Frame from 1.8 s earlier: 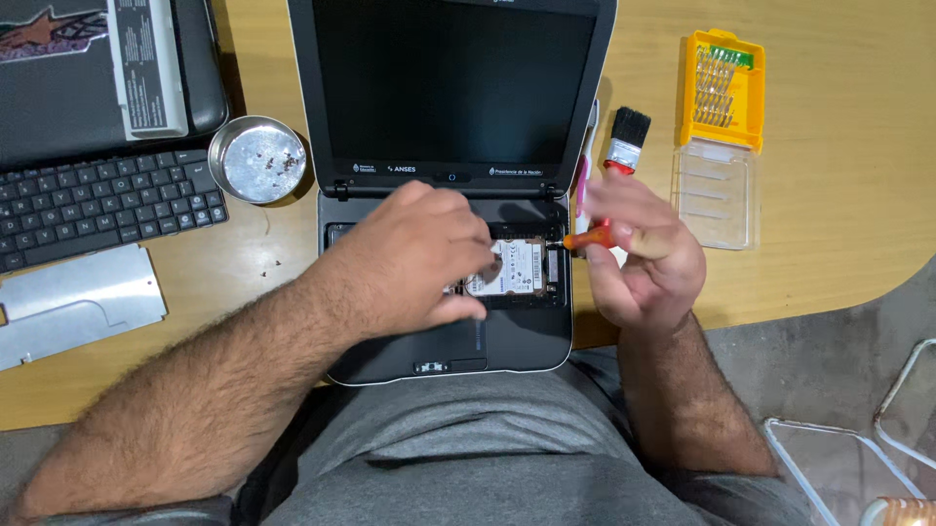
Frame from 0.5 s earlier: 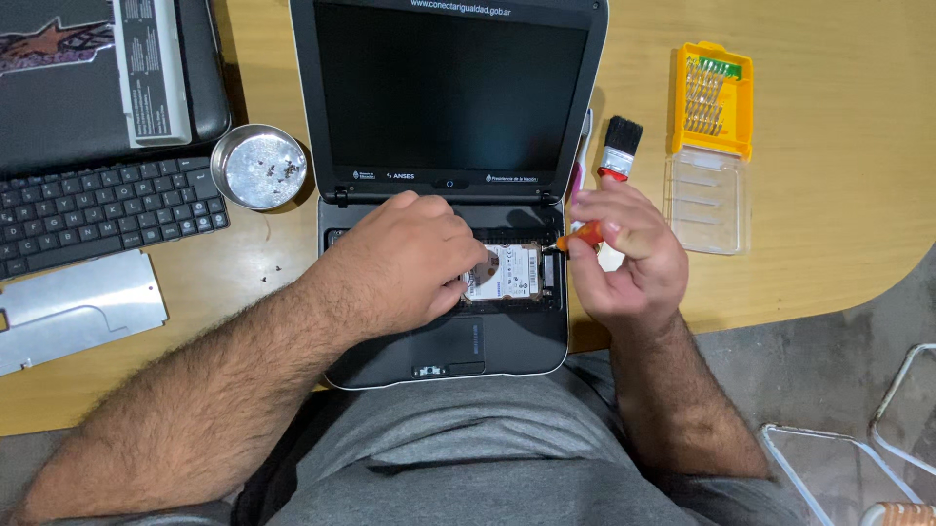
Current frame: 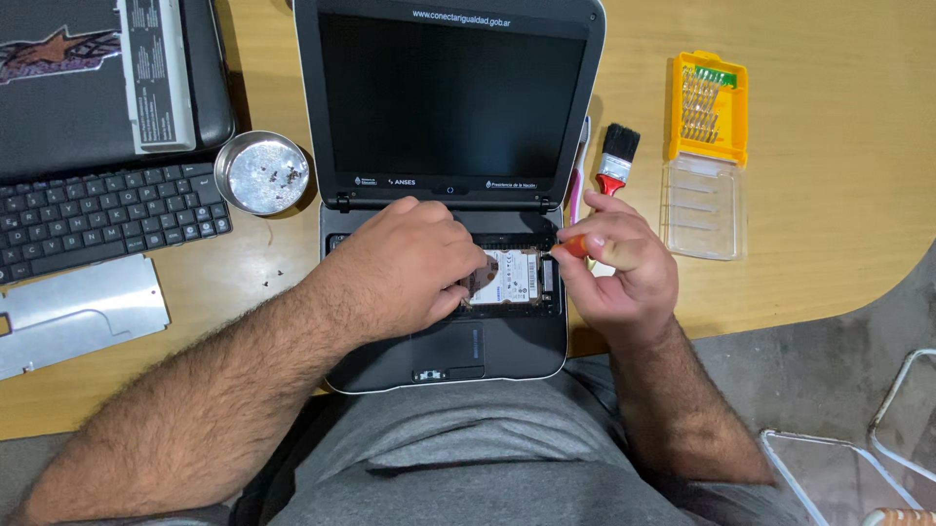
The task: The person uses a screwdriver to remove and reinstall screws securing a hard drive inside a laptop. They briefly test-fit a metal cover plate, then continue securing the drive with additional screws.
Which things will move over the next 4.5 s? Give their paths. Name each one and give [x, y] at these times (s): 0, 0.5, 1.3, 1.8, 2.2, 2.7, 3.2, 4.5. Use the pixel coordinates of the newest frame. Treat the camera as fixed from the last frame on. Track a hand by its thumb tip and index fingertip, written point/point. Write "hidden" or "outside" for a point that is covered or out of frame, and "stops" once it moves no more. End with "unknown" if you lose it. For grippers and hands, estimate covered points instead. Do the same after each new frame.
orange-handled screwdriver: [575, 245] [575, 247] [578, 249] [578, 252] [585, 259] [590, 261] [591, 261] [594, 281]
tiny dark screw: [266, 283] [266, 283] [266, 283] [266, 283] hidden hidden hidden [508, 252]
left hand: [462, 291]/[466, 280] [464, 292]/[469, 269] [463, 293]/[467, 269] [465, 295]/[467, 275] [347, 232]/[357, 197] [254, 295]/[258, 277] [256, 275]/[248, 284] [504, 272]/[499, 233]
right hand: [559, 246]/[589, 248] [552, 254]/[581, 248] [554, 254]/[585, 246] [551, 259]/[579, 249] [571, 265]/[609, 249] [580, 256]/[619, 249] [576, 258]/[615, 252] [596, 312]/[642, 294]

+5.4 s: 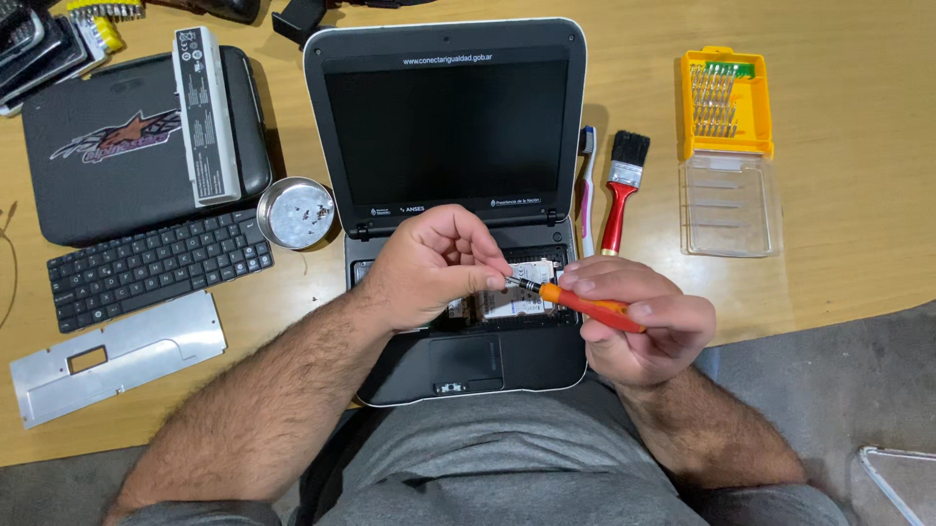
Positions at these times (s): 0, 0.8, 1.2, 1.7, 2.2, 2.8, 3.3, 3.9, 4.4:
orange-handled screwdriver: [582, 304] [576, 305] [574, 305] [623, 291] [610, 307] [592, 304] [586, 303] [590, 304] [574, 304]
tiny dark screw: [507, 278] [517, 291] [516, 296] [562, 288] [561, 310] [553, 308] [548, 306] stops
left hand: [509, 281]/[499, 247] [521, 293]/[511, 282] [520, 297]/[517, 295] [517, 303]/[514, 283] [494, 317]/[510, 297] stops
right hand: [589, 336]/[637, 315] [607, 329]/[633, 300] [601, 328]/[626, 297] [645, 309]/[687, 291] [611, 316]/[636, 297] [592, 314]/[609, 297] [576, 317]/[600, 295] [581, 320]/[608, 307] [593, 305]/[582, 295]

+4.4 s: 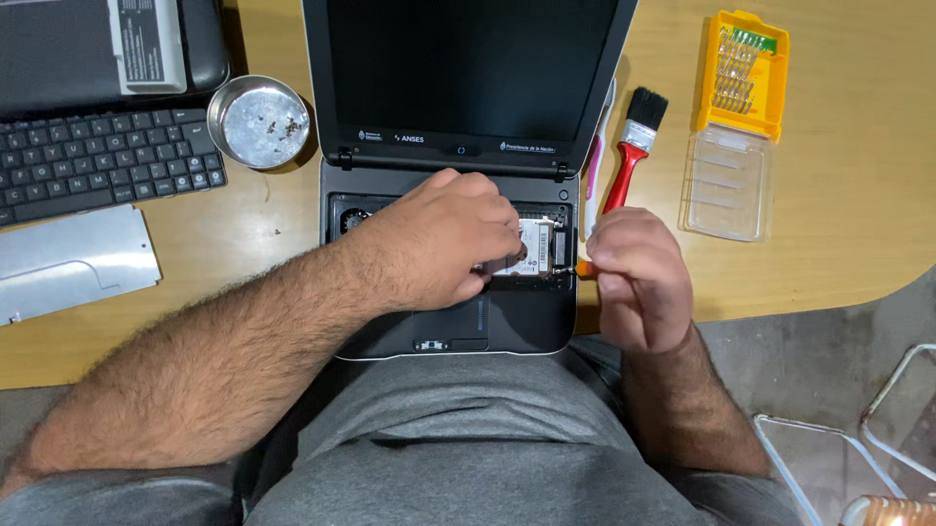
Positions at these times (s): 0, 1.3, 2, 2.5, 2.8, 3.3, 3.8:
right hand: [607, 272]/[597, 261] [582, 280]/[615, 262] [586, 283]/[619, 259] [594, 268]/[602, 255] [598, 275]/[628, 251] [584, 280]/[606, 264] [586, 273]/[629, 262]

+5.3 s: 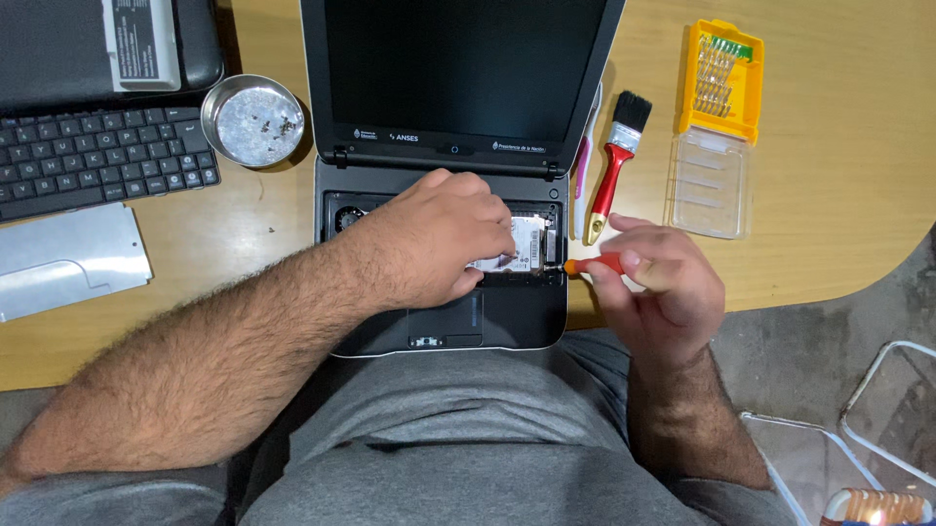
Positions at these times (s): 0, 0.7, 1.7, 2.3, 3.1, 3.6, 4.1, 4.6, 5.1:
orange-handled screwdriver: [591, 264] [587, 261] [589, 266] [607, 166] [561, 156] [564, 154] [566, 161] [567, 179] [548, 185]
tiny dark screw: [272, 231] [272, 231] [272, 231] hidden hidden hidden hidden [490, 196] [486, 203]
left hand: [481, 278]/[503, 250] [481, 278]/[502, 251] [481, 277]/[501, 250] [488, 273]/[504, 261] [245, 233]/[266, 218] [275, 229]/[277, 228] [382, 221]/[385, 228] [485, 206]/[471, 200] [480, 211]/[466, 202]
right hand: [584, 262]/[613, 262] [575, 267]/[599, 254] [580, 278]/[611, 261] [617, 186]/[653, 163] [562, 154]/[597, 133] [565, 152]/[602, 129] [568, 163]/[601, 142] [569, 184]/[605, 160] [553, 200]/[586, 172]

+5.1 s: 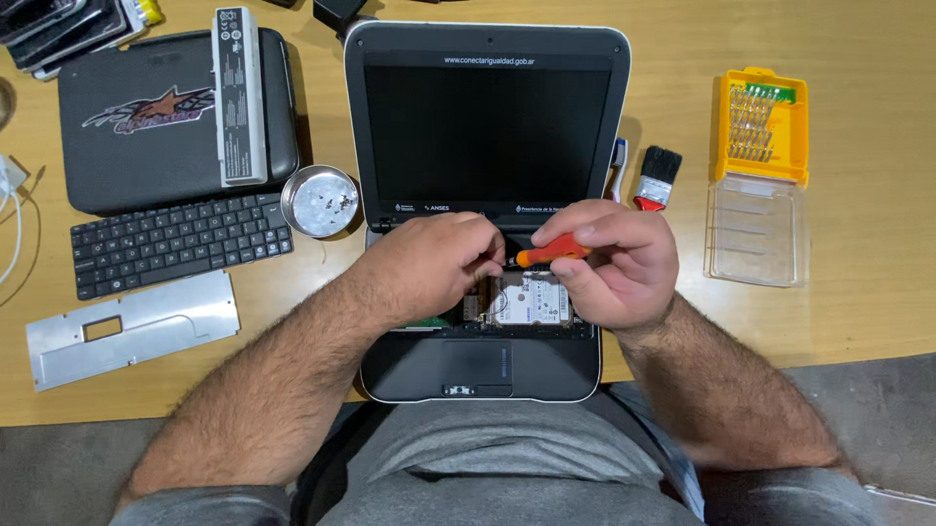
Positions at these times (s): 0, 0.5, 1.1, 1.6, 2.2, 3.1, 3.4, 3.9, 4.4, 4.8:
orange-handled screwdriver: [550, 251] [540, 254] [552, 242] [555, 245] [556, 250] [538, 262] [537, 263] [538, 261] [515, 260] [494, 263]
left hand: [500, 271]/[489, 263] [485, 263]/[485, 257] [483, 255]/[493, 240] [501, 279]/[496, 269] [498, 273]/[492, 273] [500, 279]/[491, 279] [503, 278]/[496, 279] [502, 282]/[499, 269] [444, 292]/[451, 289] [445, 296]/[435, 288]
right hand: [556, 264]/[582, 239] [539, 268]/[566, 236] [554, 254]/[587, 223] [562, 258]/[598, 224] [565, 265]/[600, 229] [547, 285]/[566, 251] [549, 274]/[564, 250] [552, 270]/[567, 245] [523, 272]/[529, 247] [501, 274]/[504, 253]

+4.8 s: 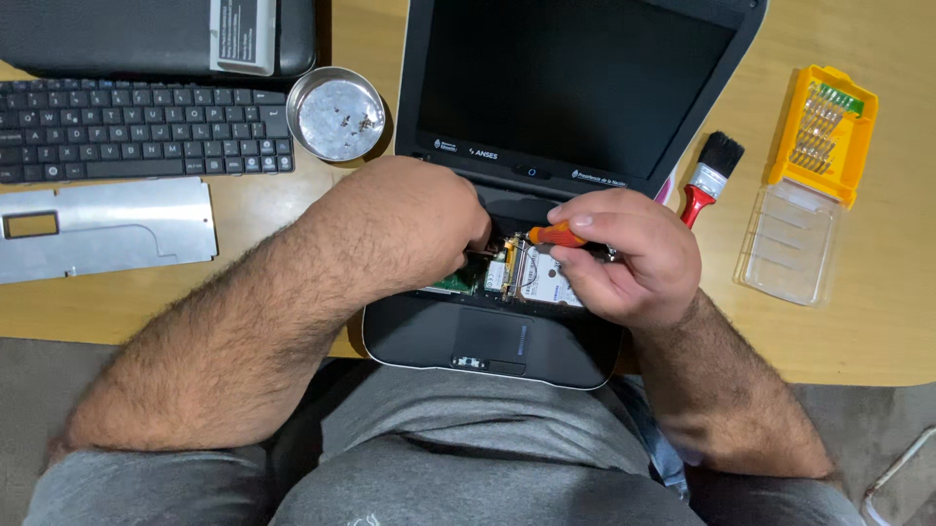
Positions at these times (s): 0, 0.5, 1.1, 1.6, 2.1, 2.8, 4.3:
left hand: [475, 258]/[463, 246] [472, 258]/[458, 245] [473, 219]/[479, 217] [549, 251]/[534, 227] [513, 180]/[545, 170] [493, 159]/[518, 157] [475, 205]/[499, 204]
right hand: [556, 248]/[569, 226] [547, 249]/[559, 224] [533, 252]/[561, 216] [564, 248]/[564, 224] [529, 255]/[572, 239] [531, 254]/[571, 253] [528, 253]/[591, 246]

